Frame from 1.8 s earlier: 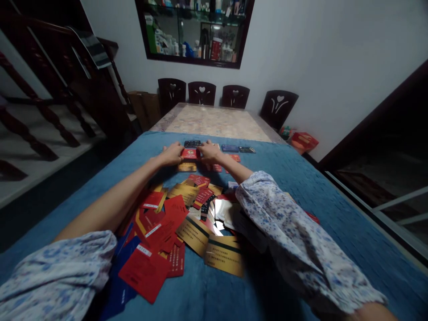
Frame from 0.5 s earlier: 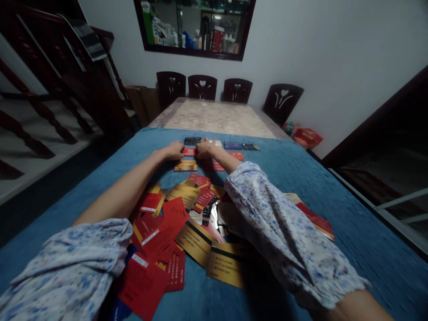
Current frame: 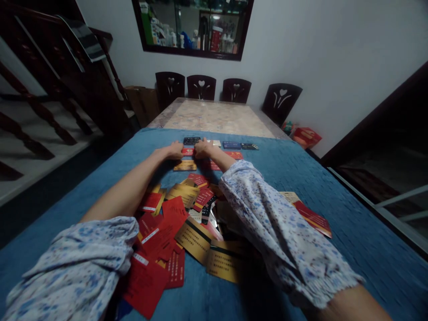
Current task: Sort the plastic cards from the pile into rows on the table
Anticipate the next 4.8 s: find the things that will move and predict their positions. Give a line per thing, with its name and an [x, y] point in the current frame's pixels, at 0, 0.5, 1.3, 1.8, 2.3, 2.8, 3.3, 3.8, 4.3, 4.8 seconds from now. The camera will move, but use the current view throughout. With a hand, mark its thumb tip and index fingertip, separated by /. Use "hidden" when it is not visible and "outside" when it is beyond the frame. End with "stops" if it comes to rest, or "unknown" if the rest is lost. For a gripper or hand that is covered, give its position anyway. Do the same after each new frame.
red card with pale lettering: [311, 215] [311, 215] [311, 215] [311, 215] [311, 215] [311, 215] [311, 215] [316, 219] stops
left hand: [179, 157]/[181, 153] [180, 157]/[181, 154] [182, 157]/[183, 153] [202, 160]/[203, 159] [227, 170]/[229, 170] [261, 187]/[263, 188] [295, 207]/[295, 205] [300, 217]/[296, 218] [290, 216]/[292, 219] [299, 217]/[291, 220]
right hand: [196, 156]/[195, 151] [197, 155]/[196, 153] [214, 150]/[213, 152] [233, 161]/[229, 162] [261, 172]/[257, 174] [289, 191]/[286, 192] [313, 209]/[305, 205] [313, 224]/[308, 214] [314, 226]/[305, 211] [313, 227]/[305, 211]

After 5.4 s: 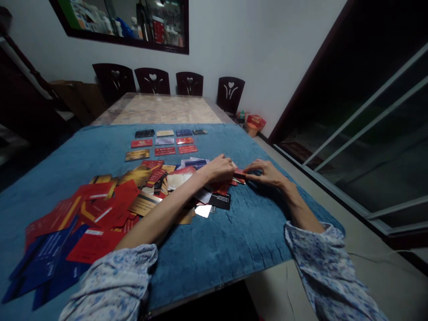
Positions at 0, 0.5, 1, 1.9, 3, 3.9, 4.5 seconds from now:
red card with pale lettering: [239, 173] [239, 168] [235, 165] [235, 164] [231, 165] [221, 161] [204, 160]
left hand: [231, 174]/[228, 177] [230, 167]/[229, 169] [226, 161]/[230, 163] [222, 167]/[231, 159] [221, 170]/[224, 163] [207, 167]/[212, 162] [193, 166]/[198, 160]
right hand: [245, 176]/[241, 175] [245, 169]/[240, 171] [244, 164]/[240, 165] [242, 167]/[235, 160] [237, 171]/[234, 157] [226, 168]/[223, 158] [209, 166]/[208, 157]

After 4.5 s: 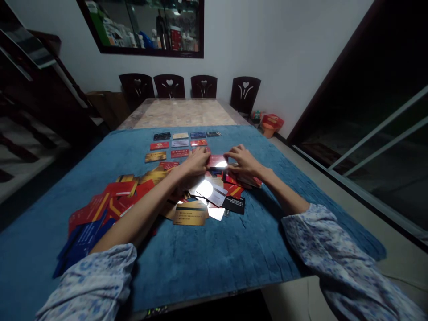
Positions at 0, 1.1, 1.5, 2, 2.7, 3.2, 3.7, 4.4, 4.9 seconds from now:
red card with pale lettering: [218, 161] [186, 155] [181, 153] stops
left hand: [207, 168]/[211, 162] [178, 162]/[180, 158] [174, 160]/[175, 158] [171, 160]/[174, 159] [173, 162]/[174, 158] [174, 161]/[175, 158] [183, 157]/[187, 156] [216, 168]/[221, 168] [236, 175]/[239, 176]
right hand: [223, 168]/[222, 159] [194, 161]/[194, 156] [189, 158]/[189, 154] [189, 157]/[189, 154] [190, 156]/[190, 154] [191, 155]/[189, 150] [211, 150]/[209, 151] [240, 163]/[238, 165] [252, 172]/[250, 172]

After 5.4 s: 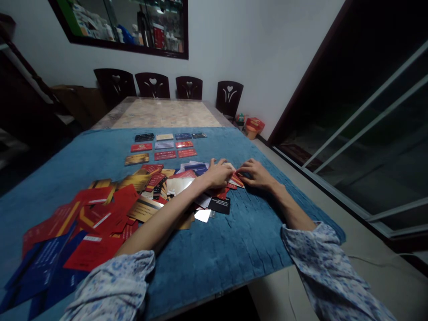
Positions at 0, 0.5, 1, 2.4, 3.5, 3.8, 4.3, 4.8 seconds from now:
red card with pale lettering: [236, 177] [235, 176] [234, 176] [234, 168] [230, 167] [229, 167] [225, 166] [213, 163]
left hand: [224, 181]/[229, 181] [224, 180]/[227, 179] [223, 180]/[223, 183] [221, 165]/[226, 167] [219, 171]/[225, 163] [218, 171]/[222, 164] [214, 171]/[216, 167] [201, 169]/[205, 165]
right hand: [238, 176]/[234, 176] [235, 185]/[232, 176] [237, 183]/[233, 175] [242, 168]/[234, 164] [236, 174]/[231, 159] [234, 174]/[231, 160] [230, 173]/[227, 162] [217, 170]/[216, 160]

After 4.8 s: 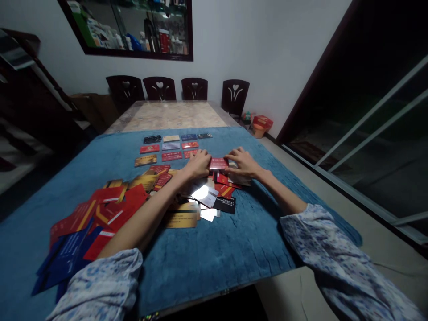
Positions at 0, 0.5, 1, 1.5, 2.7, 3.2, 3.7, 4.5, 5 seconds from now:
red card with pale lettering: [219, 163] [204, 162] [192, 160] [178, 157] [170, 155] stops
left hand: [207, 169]/[210, 165] [193, 169]/[198, 164] [183, 167]/[186, 163] [171, 165]/[174, 161] [162, 164]/[165, 161] unknown
right hand: [223, 170]/[222, 159] [210, 168]/[209, 157] [199, 167]/[198, 157] [187, 164]/[188, 158] [181, 158]/[180, 155] [181, 158]/[179, 155] [188, 154]/[184, 151] [222, 158]/[220, 160] [239, 169]/[237, 170]

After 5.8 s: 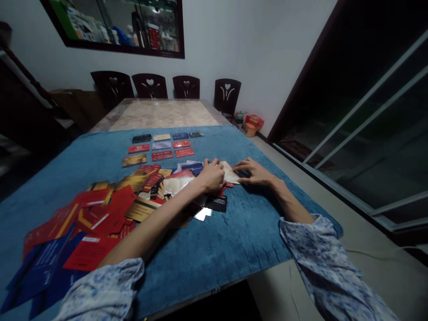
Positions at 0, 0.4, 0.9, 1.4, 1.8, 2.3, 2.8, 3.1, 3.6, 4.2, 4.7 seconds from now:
black card with gold lettering: [231, 176] [230, 174] [232, 169] [229, 166] [228, 167] [228, 168] [227, 168] [227, 168] [226, 165] [220, 158] [213, 151]
left hand: [226, 181]/[221, 183] [225, 179]/[220, 181] [221, 171]/[223, 174] [217, 169]/[224, 165] [215, 169]/[223, 165] [214, 172]/[222, 164] [213, 172]/[221, 165] [216, 174]/[220, 165] [215, 173]/[218, 163] [212, 166]/[213, 158] [206, 157]/[206, 152]
right hand: [236, 181]/[231, 174] [236, 180]/[230, 175] [239, 171]/[234, 172] [236, 168]/[233, 164] [235, 170]/[230, 164] [235, 172]/[227, 163] [232, 174]/[226, 161] [231, 174]/[225, 160] [231, 173]/[226, 160] [225, 165]/[221, 154] [218, 157]/[215, 149]

